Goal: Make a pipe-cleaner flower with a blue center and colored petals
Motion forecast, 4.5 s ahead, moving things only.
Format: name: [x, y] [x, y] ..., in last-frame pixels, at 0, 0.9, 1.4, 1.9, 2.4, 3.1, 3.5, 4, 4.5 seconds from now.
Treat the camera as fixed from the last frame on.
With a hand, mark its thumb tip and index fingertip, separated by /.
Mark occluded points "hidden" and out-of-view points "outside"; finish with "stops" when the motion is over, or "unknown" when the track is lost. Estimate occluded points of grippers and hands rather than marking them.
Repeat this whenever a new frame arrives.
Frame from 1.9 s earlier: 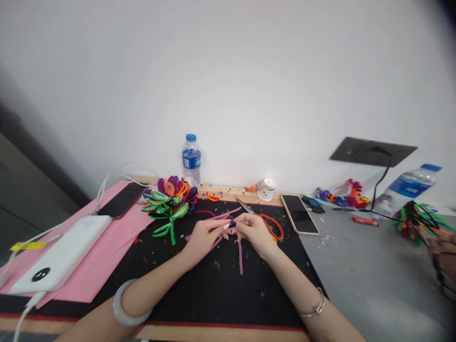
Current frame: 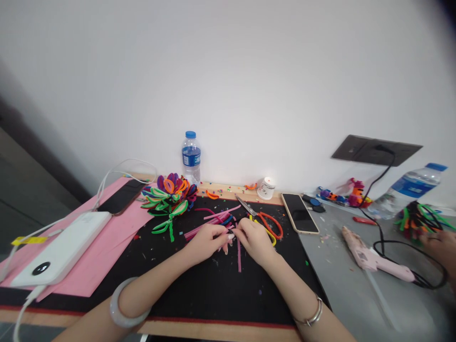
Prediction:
left hand: [233, 235]/[229, 248] [235, 242]/[231, 257] [233, 242]/[230, 256] [230, 244]/[225, 249] [228, 241]/[228, 248] [234, 237]/[229, 249] [232, 244]/[223, 251] [232, 242]/[229, 255] [230, 243]/[226, 248]
right hand: [235, 229]/[239, 236] [233, 234]/[239, 245] [232, 232]/[237, 246] [234, 234]/[239, 245] [233, 232]/[232, 244] [233, 230]/[240, 240] [234, 233]/[240, 246] [241, 223]/[243, 238] [234, 230]/[238, 242]

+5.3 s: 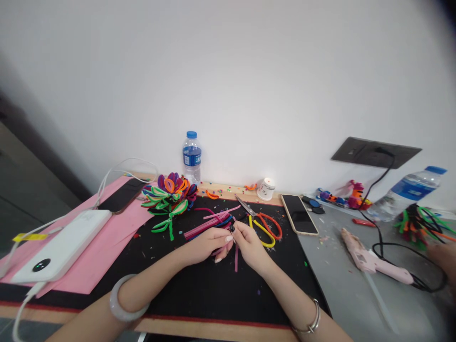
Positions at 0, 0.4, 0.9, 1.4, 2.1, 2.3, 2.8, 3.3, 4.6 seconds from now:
pink pipe cleaner petal loop: [232, 236] [231, 236] [233, 233] [233, 233] [231, 231] [231, 232] [230, 232] [228, 226] [219, 214]
scissors with yellow and orange handles: [259, 220] [259, 220] [259, 220] [259, 220] [259, 220] [259, 220] [259, 220] [258, 219] [247, 226]
left hand: [233, 236]/[228, 251] [232, 238]/[226, 250] [229, 239]/[227, 244] [229, 236]/[229, 237] [225, 232]/[228, 235] [225, 233]/[228, 235] [228, 232]/[229, 245] [226, 226]/[226, 240] [215, 216]/[220, 220]
right hand: [232, 228]/[234, 241] [234, 229]/[239, 242] [233, 229]/[238, 242] [233, 229]/[240, 239] [234, 227]/[234, 234] [233, 228]/[234, 234] [234, 228]/[235, 236] [245, 221]/[244, 226] [242, 231]/[252, 233]

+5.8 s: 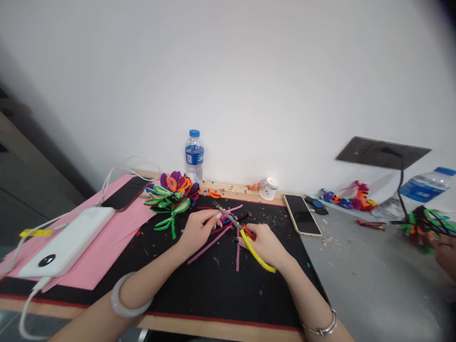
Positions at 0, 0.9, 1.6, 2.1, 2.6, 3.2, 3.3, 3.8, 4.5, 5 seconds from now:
pink pipe cleaner petal loop: [222, 218] [222, 218] [222, 215] [222, 217] [222, 221] [219, 226] [221, 223] [222, 223] [227, 222] [237, 225]
scissors with yellow and orange handles: [246, 234] [247, 233] [245, 232] [244, 232] [247, 233] [248, 238] [249, 234] [249, 232] [260, 217] [266, 220]
left hand: [219, 216]/[222, 225] [223, 218]/[222, 223] [218, 215]/[221, 211] [218, 215]/[224, 216] [222, 219]/[223, 225] [221, 229]/[219, 233] [222, 225]/[220, 232] [224, 221]/[222, 228] [226, 217]/[227, 219] [234, 226]/[231, 229]
right hand: [239, 240]/[251, 243] [242, 241]/[252, 244] [238, 237]/[250, 246] [240, 238]/[251, 244] [242, 242]/[254, 242] [244, 248]/[256, 243] [244, 245]/[257, 241] [253, 235]/[258, 241] [266, 218]/[266, 214] [247, 223]/[248, 235]

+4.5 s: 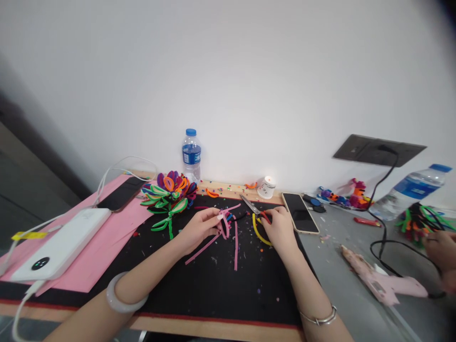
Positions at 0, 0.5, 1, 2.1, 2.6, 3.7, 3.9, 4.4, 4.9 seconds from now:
pink pipe cleaner petal loop: [224, 221] [235, 224] [232, 228] [234, 229] [231, 228] [226, 212] [215, 204] [212, 217] [210, 218]
left hand: [223, 216]/[225, 218] [232, 225]/[229, 228] [234, 231]/[230, 236] [233, 227]/[229, 241] [230, 228]/[223, 241] [216, 214]/[210, 228] [206, 205]/[204, 217] [212, 214]/[210, 214] [209, 215]/[209, 220]
right hand: [264, 217]/[265, 213] [245, 222]/[246, 234] [241, 224]/[240, 231] [239, 223]/[239, 238] [236, 225]/[239, 238] [245, 220]/[246, 234] stops

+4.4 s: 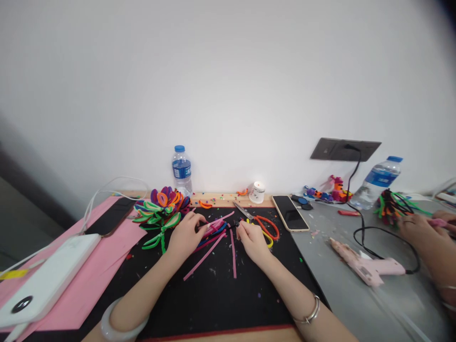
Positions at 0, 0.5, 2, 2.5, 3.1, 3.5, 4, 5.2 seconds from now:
pink pipe cleaner petal loop: [206, 228] [204, 229] [216, 230] [217, 234] [219, 237] [221, 238] [223, 240] [219, 233]
pink pipe cleaner strip: [219, 219] [218, 221] [220, 238] [221, 241] [220, 232] [223, 232] [223, 236] [215, 230]
left hand: [206, 225]/[204, 225] [203, 226]/[204, 231] [216, 229]/[224, 224] [220, 236]/[221, 236] [221, 237]/[223, 244] [220, 239]/[221, 249] [223, 242]/[227, 235] [224, 237]/[227, 232]
right hand: [239, 225]/[241, 239] [239, 225]/[241, 240] [228, 232]/[225, 234] [229, 231]/[229, 235] [227, 235]/[225, 235] [226, 236]/[224, 235] [230, 230]/[233, 233] [224, 239]/[229, 257]

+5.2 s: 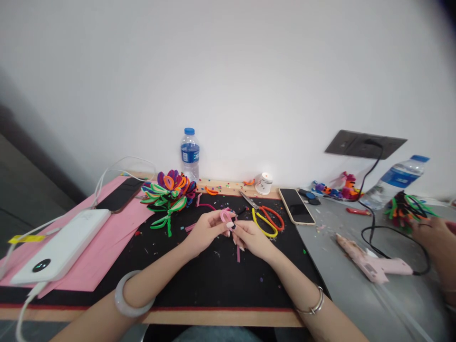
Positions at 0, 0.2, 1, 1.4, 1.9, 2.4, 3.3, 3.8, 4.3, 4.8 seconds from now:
pink pipe cleaner petal loop: [227, 219] [227, 219] [216, 207] [209, 202] [205, 201] [205, 201] [222, 213] [223, 214] [219, 211] [221, 216]
pink pipe cleaner strip: [226, 215] [225, 215] [217, 204] [209, 200] [205, 199] [206, 199] [224, 211] [224, 211] [221, 209] [223, 212]
black pipe cleaner: hidden hidden [233, 216] [229, 210] [227, 206] [225, 211] [220, 213] [220, 214] [222, 214] [226, 219]
left hand: [233, 223]/[235, 219] [232, 221]/[232, 224] [220, 209]/[218, 216] [215, 205]/[215, 212] [210, 201]/[209, 209] [206, 198]/[214, 206] [224, 214]/[231, 218] [227, 218]/[234, 221] [222, 213]/[227, 220] [224, 218]/[224, 231]
right hand: [232, 225]/[235, 242] [232, 226]/[234, 243] [245, 223]/[234, 216] [246, 216]/[239, 214] [248, 214]/[239, 211] [244, 217]/[236, 215] [235, 224]/[230, 224] [235, 226]/[229, 229] [236, 225]/[230, 226] [242, 216]/[242, 216]

